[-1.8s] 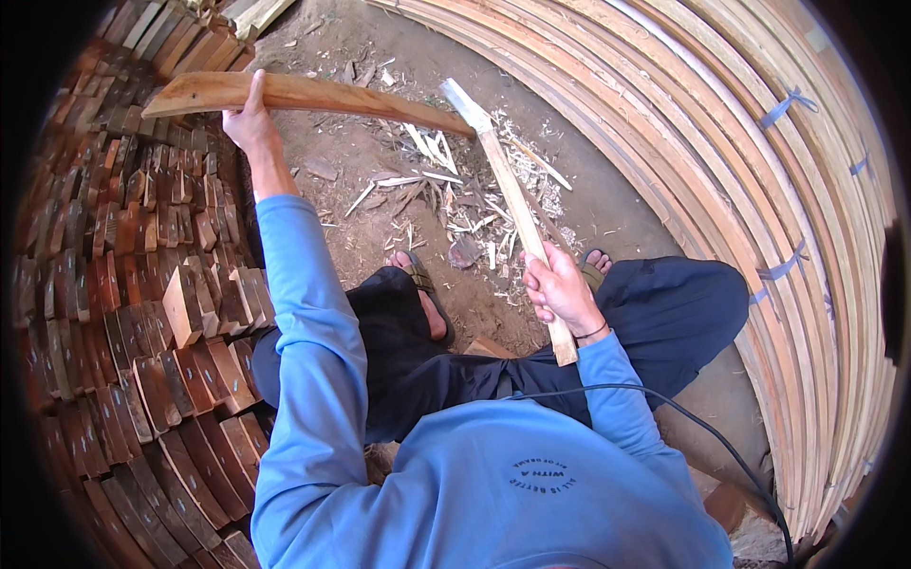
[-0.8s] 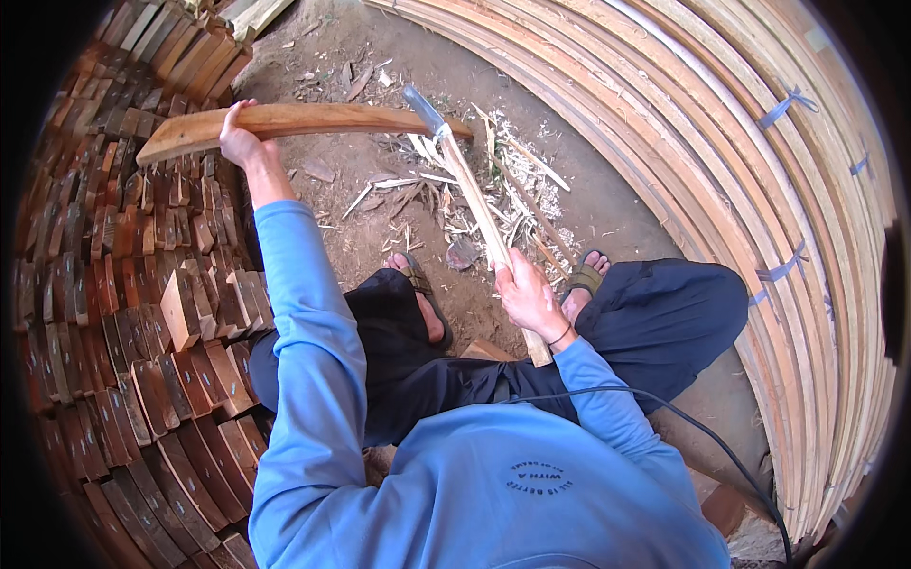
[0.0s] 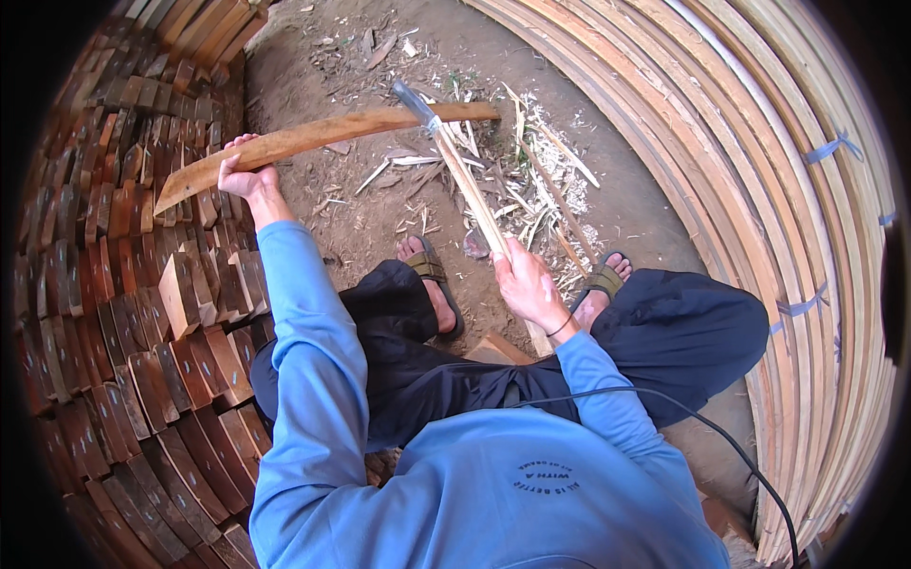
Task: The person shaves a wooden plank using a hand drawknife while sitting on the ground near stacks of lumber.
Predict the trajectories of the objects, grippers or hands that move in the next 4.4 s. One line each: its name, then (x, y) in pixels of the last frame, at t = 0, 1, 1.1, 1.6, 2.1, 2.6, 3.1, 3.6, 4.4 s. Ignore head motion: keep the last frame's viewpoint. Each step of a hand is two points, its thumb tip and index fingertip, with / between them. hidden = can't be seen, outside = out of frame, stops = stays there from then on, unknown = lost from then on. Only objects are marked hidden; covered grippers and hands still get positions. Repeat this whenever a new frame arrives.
tapered brown wooden plank: (322, 132) (321, 124) (321, 116) (326, 93) (330, 84) (354, 50) (386, 15) (392, 14) (375, 23)
long wooden-handled knife: (471, 193) (478, 202) (479, 195) (486, 187) (502, 211) (504, 189) (515, 189) (516, 176) (513, 199)
left hand: (235, 160)/(229, 145) (236, 137)/(231, 124) (238, 130)/(235, 114) (257, 93)/(256, 77) (264, 79)/(263, 63) (303, 2)/(308, 2) outside outside outside
right hand: (498, 253)/(502, 251) (502, 256)/(505, 259) (501, 250)/(506, 258) (502, 248)/(503, 259) (514, 264)/(518, 270) (523, 247)/(526, 258) (524, 254)/(522, 267) (526, 239)/(524, 255) (521, 269)/(522, 279)

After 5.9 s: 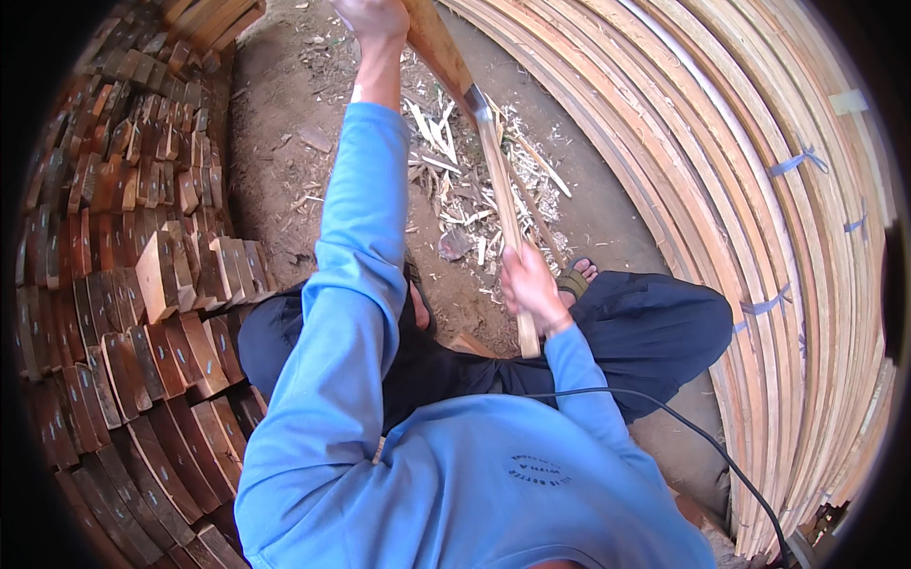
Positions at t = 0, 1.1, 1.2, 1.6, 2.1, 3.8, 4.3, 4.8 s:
tapered brown wooden plank: (424, 28) (412, 23) (421, 21) (429, 30) (443, 33) (366, 24) (390, 27) (386, 34)
long wooden-handled knife: (503, 196) (496, 214) (497, 200) (502, 216) (500, 202) (474, 208) (471, 181) (477, 194)
right hand: (506, 264)/(507, 277) (500, 279)/(498, 291) (501, 267)/(500, 279) (504, 287)/(504, 295) (506, 259)/(506, 272) (479, 268)/(476, 281) (476, 236)/(475, 249) (477, 254)/(478, 267)

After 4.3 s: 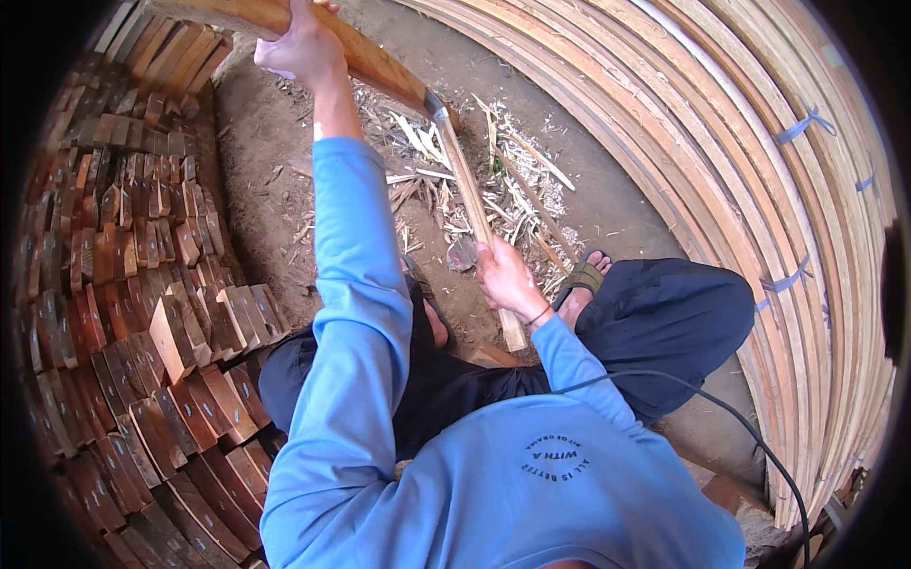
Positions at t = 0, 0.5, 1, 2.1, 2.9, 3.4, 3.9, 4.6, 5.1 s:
tapered brown wooden plank: (350, 50) (347, 58) (341, 71) (379, 68) (390, 66) (377, 60) (390, 55) (392, 63) (411, 64)
long wooden-handled knife: (468, 192) (477, 206) (489, 240) (499, 236) (505, 223) (513, 243) (501, 214) (504, 230) (500, 215)
left hand: outside (293, 6)/(292, 9) (290, 13)/(290, 18) outside outside outside outside outside outside
right hand: (481, 249)/(482, 262) (485, 268)/(488, 281) (501, 300)/(503, 313) (508, 297)/(513, 311) (521, 299)/(523, 312) (522, 306)/(527, 320) (516, 286)/(521, 299) (516, 292)/(521, 306) (511, 285)/(517, 298)

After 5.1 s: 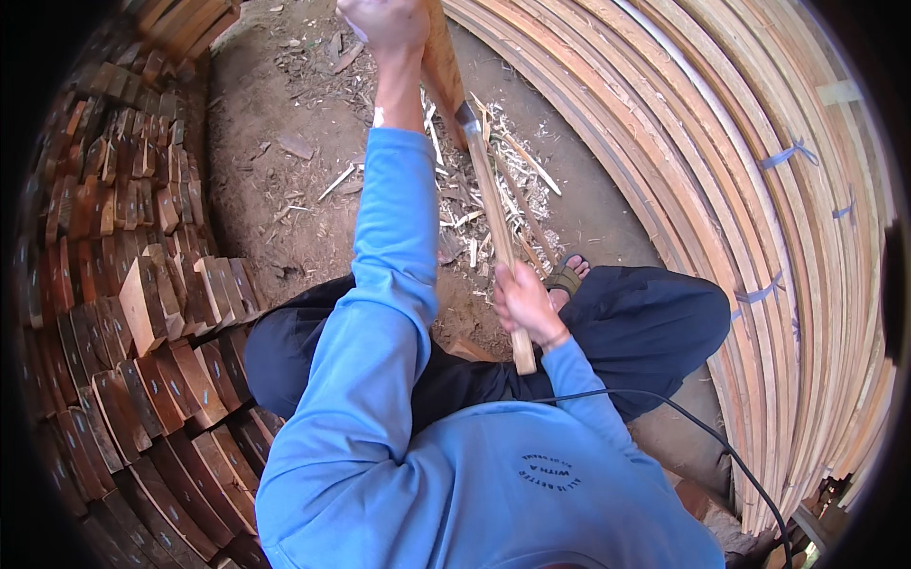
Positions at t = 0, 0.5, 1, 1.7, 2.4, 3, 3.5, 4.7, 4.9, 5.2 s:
tapered brown wooden plank: (437, 47) (427, 66) (445, 78) (403, 59) (407, 55) (435, 54) (425, 42) (370, 41) stops
long wooden-handled knife: (492, 208) (489, 211) (491, 208) (481, 208) (484, 217) (493, 213) (503, 241) (487, 239) (479, 217) (477, 212)
right hand: (498, 277)/(503, 291) (493, 264)/(491, 278) (497, 263)/(495, 278) (489, 256)/(488, 273) (492, 286)/(494, 302) (499, 284)/(500, 298) (506, 297)/(508, 313) (496, 298)/(495, 312) (489, 277)/(491, 294) (486, 268)/(485, 283)

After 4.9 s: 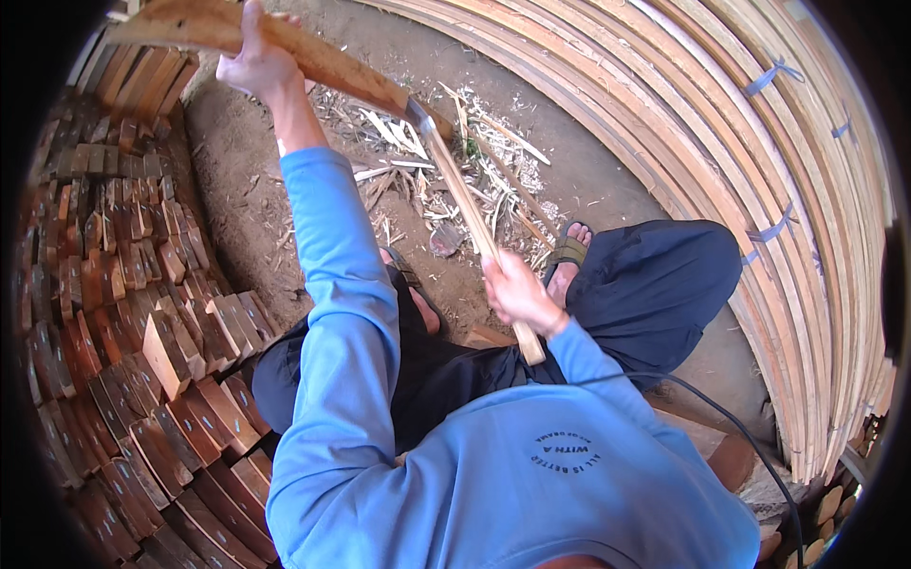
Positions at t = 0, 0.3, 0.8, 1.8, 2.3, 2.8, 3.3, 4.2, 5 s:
tapered brown wooden plank: (313, 57) (318, 60) (308, 67) (319, 60) (320, 61) (323, 55) (334, 42) (362, 47) (357, 56)
long wooden-handled knife: (465, 203) (462, 198) (481, 227) (486, 224) (477, 203) (460, 181) (467, 186) (485, 197) (483, 210)
left hand: (254, 6)/(257, 9) (257, 14)/(257, 16) (248, 20)/(245, 24) (255, 9)/(259, 12) (256, 8)/(263, 12) (271, 5)/(273, 7) outside outside outside
right hand: (486, 261)/(492, 278) (482, 253)/(484, 268) (500, 286)/(502, 300) (505, 283)/(506, 298) (495, 263)/(499, 275) (479, 233)/(483, 249) (484, 238)/(485, 252) (503, 257)/(510, 274) (505, 273)/(511, 289)

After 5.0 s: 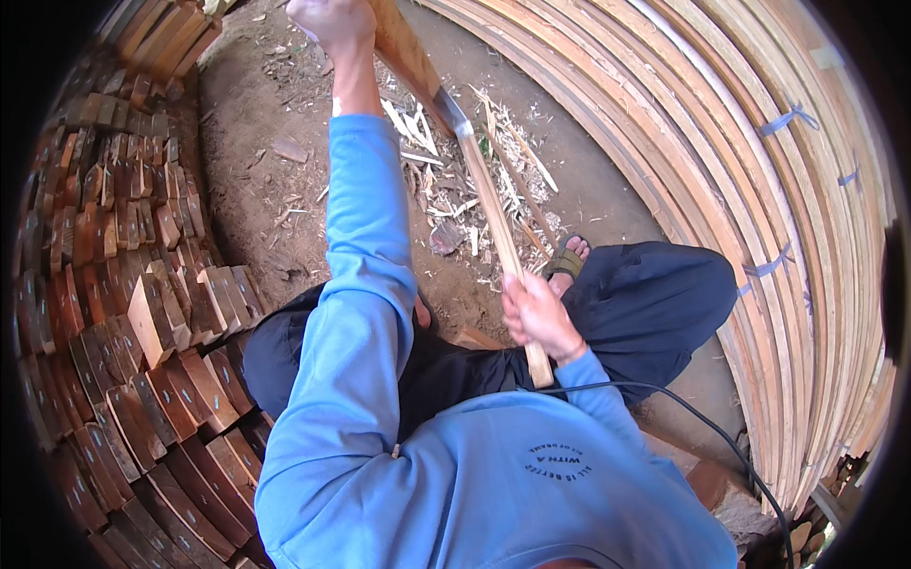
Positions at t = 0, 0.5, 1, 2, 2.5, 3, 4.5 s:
tapered brown wooden plank: (394, 40) (397, 40) (384, 39) (391, 42) (381, 42) (392, 38) (344, 35)
long wooden-handled knife: (492, 212) (485, 200) (489, 221) (478, 201) (488, 226) (478, 198) (475, 197)
right hand: (506, 278)/(510, 294) (497, 267)/(501, 284) (497, 283)/(497, 297) (491, 268)/(494, 285) (495, 292)/(497, 304) (488, 266)/(495, 282) (495, 266)/(497, 286)

